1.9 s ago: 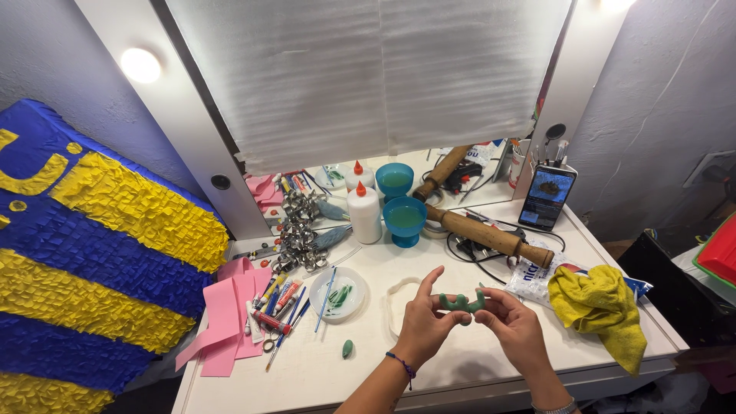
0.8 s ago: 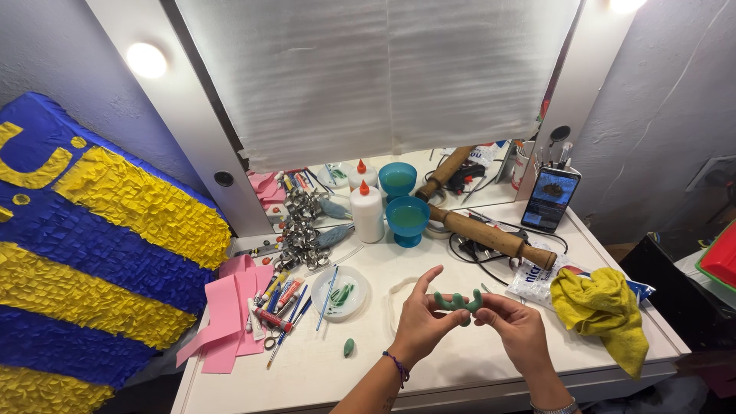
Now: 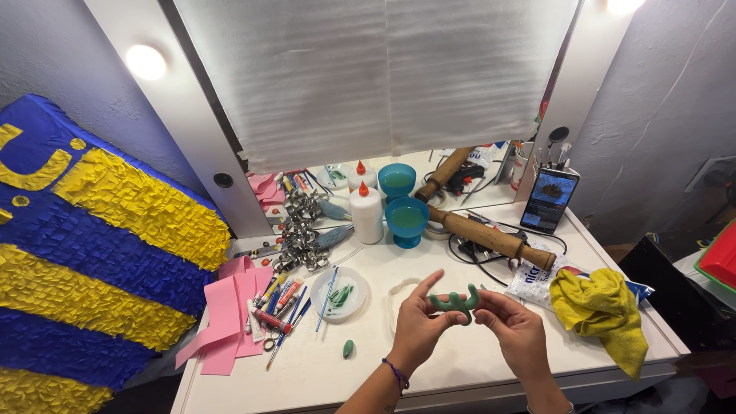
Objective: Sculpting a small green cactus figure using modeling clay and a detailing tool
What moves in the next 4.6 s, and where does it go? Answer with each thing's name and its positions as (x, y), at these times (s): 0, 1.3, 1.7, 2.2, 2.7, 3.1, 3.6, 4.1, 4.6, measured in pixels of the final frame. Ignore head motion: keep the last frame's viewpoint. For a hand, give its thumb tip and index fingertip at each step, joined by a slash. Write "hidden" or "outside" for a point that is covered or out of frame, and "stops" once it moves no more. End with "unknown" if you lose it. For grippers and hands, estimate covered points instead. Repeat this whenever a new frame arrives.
green clay cactus figure: (455, 302) (457, 298) (460, 302) (461, 305) (462, 307) (464, 308) (453, 310) (442, 303) (394, 293)
left hand: (465, 317)/(442, 270) (461, 318)/(450, 278) (467, 326)/(436, 272) (467, 328)/(430, 271) (468, 331)/(428, 273) (468, 333)/(427, 273) (452, 314)/(427, 274) (433, 304)/(435, 287) (388, 295)/(387, 280)
right hand: (475, 314)/(478, 291) (469, 314)/(474, 291) (473, 313)/(477, 296) (475, 317)/(476, 302) (477, 319)/(478, 303) (476, 326)/(485, 299) (463, 323)/(470, 308) (465, 325)/(476, 292) (412, 240)/(418, 213)

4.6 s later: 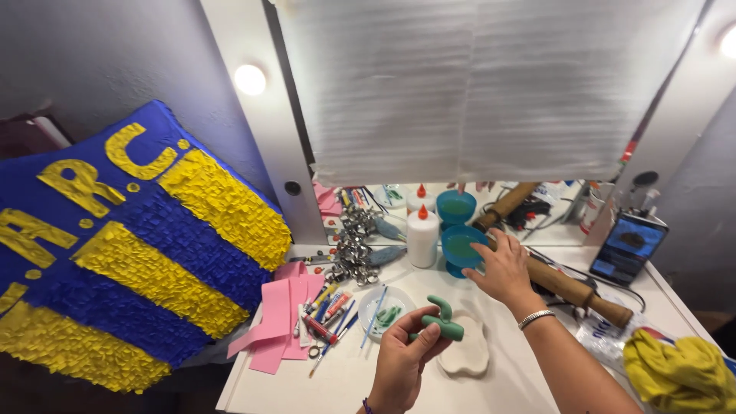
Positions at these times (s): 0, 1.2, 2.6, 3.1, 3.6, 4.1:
green clay cactus figure: (443, 324) (462, 325) (479, 341) stops
left hand: (437, 326)/(436, 309) (457, 330)/(455, 308) (484, 356)/(479, 321) (481, 353)/(479, 321) (484, 354)/(483, 326) (482, 356)/(482, 326)
right hand: (464, 272)/(473, 244) (481, 348)/(490, 318) (489, 358)/(501, 342) (489, 355)/(500, 352) (494, 357)/(502, 350) (497, 376)/(503, 347)

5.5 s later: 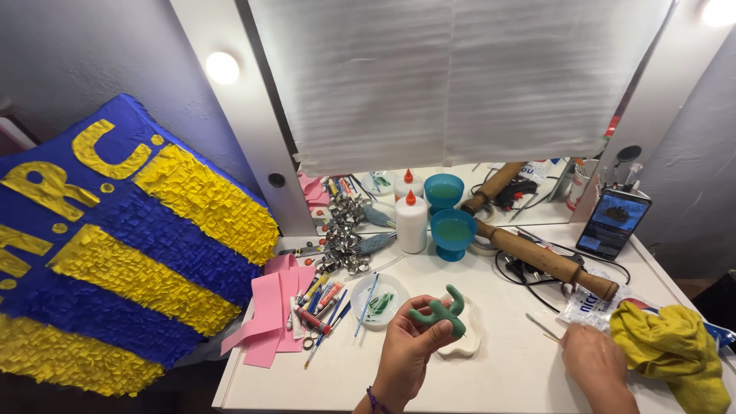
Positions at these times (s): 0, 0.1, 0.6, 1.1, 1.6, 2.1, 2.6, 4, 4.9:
green clay cactus figure: (445, 315) (446, 315) (443, 325) (438, 324) (439, 328) (439, 332) (442, 334) (441, 332) (450, 335)
thin metal sculpting tool: (550, 332) (553, 325) (499, 370) (498, 344) (464, 357) (457, 356) (462, 358) (470, 356) (471, 363)
left hand: (448, 324)/(435, 304) (450, 325)/(437, 301) (453, 339)/(432, 309) (447, 337)/(437, 306) (454, 345)/(438, 310) (456, 345)/(436, 311) (458, 348)/(437, 312) (457, 347)/(437, 313) (439, 336)/(449, 298)
right hand: (579, 346)/(566, 346) (584, 341)/(568, 339) (517, 355)/(515, 356) (533, 354)/(520, 342) (509, 386)/(497, 348) (516, 375)/(491, 349) (515, 380)/(491, 351) (513, 377)/(499, 355) (506, 375)/(501, 347)

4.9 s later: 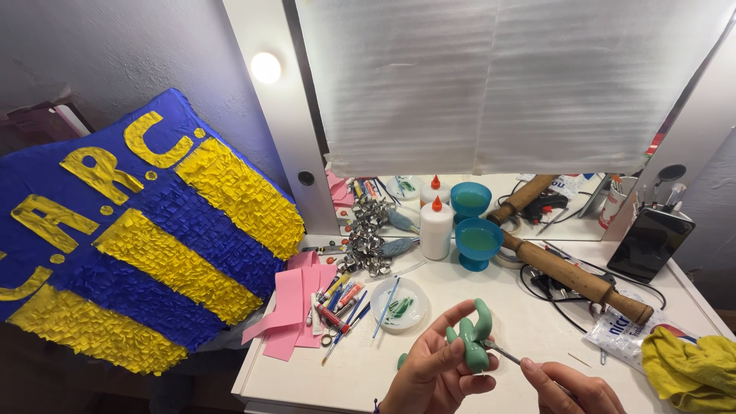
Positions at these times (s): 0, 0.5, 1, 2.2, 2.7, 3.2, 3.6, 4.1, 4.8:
green clay cactus figure: (473, 343) (474, 344) (473, 344) (475, 349) (471, 347) (473, 349) (474, 349) (472, 347) (488, 354)
thin metal sculpting tool: (516, 361) (517, 357) (516, 360) (514, 367) (518, 363) (515, 367) (522, 367) (522, 374) (566, 334)
left hand: (462, 342)/(473, 305) (463, 346)/(474, 313) (462, 347)/(473, 313) (467, 356)/(472, 319) (463, 353)/(468, 314) (467, 355)/(471, 316) (467, 356)/(472, 310) (462, 355)/(467, 295) (466, 348)/(505, 321)
right hand: (529, 388)/(525, 359) (524, 395)/(526, 356) (537, 381)/(525, 357) outside/(527, 366) outside/(532, 359) outside/(529, 361) (533, 413)/(538, 362) (540, 407)/(533, 370) (510, 356)/(550, 362)

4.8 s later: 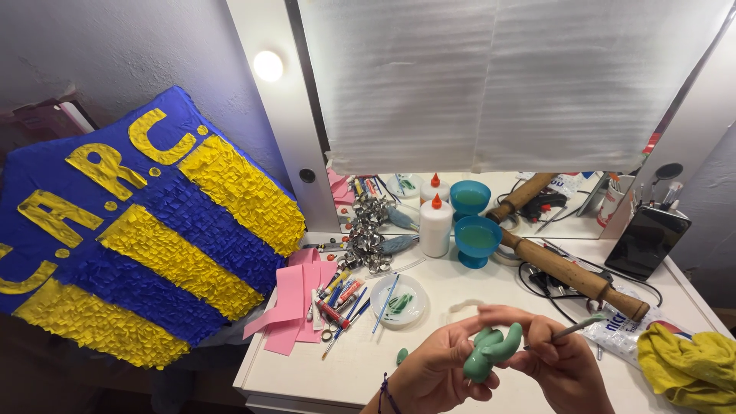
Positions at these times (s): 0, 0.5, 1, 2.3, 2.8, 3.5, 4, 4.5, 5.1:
green clay cactus figure: (489, 351) (499, 344) (487, 331) (475, 338) (475, 340) (471, 336) (470, 342) (471, 333) (474, 342)
thin metal sculpting tool: (566, 331) (572, 302) (569, 310) (510, 343) (511, 352) (518, 349) (513, 348) (536, 346) (517, 348)
left hand: (467, 344)/(506, 318) (483, 342)/(515, 332) (489, 349)/(475, 315) (482, 347)/(466, 316) (482, 355)/(466, 320) (467, 344)/(461, 317) (460, 343)/(466, 316) (454, 331)/(474, 307) (458, 336)/(483, 311)
right hand: (511, 353)/(551, 358) (519, 332)/(556, 341) (528, 334)/(542, 346) (560, 376)/(519, 336) (543, 379)/(515, 348) (528, 375)/(532, 347) (555, 363)/(525, 342) (551, 368)/(552, 340) (562, 351)/(529, 342)

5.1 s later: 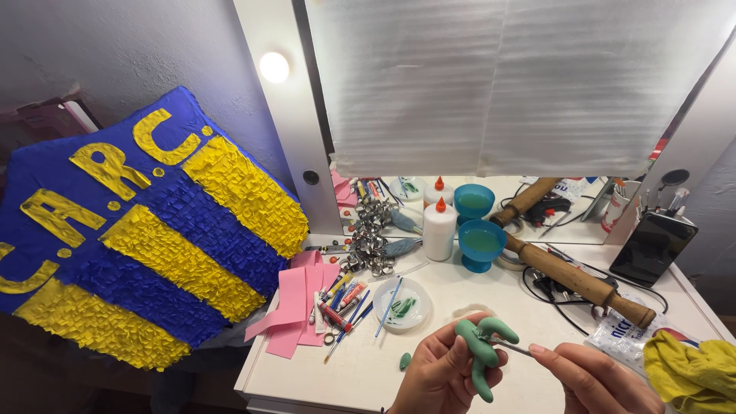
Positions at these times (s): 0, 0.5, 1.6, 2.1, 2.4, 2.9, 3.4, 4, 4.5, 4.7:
green clay cactus figure: (478, 345) (474, 338) (472, 344) (485, 341) (469, 333) (472, 340) (480, 343) (486, 351) (492, 359) (493, 362)
thin metal sculpting tool: (523, 351) (537, 353) (546, 354) (537, 364) stops
left hand: (463, 338)/(487, 314) (460, 332)/(484, 317) (468, 338)/(496, 320) (478, 347)/(476, 310) (470, 342)/(457, 305) (478, 352)/(469, 317) (489, 355)/(477, 324) (490, 359)/(483, 328) (488, 367)/(484, 326) (486, 367)/(481, 320)
right hand: (567, 355)/(534, 346) (579, 363)/(553, 345) (567, 355)/(560, 344) (548, 368)/(546, 354) (538, 363)/(542, 346) (495, 388)/(490, 336) (520, 388)/(497, 346) (525, 390)/(502, 340) (528, 375)/(517, 335) (513, 361)/(501, 342)

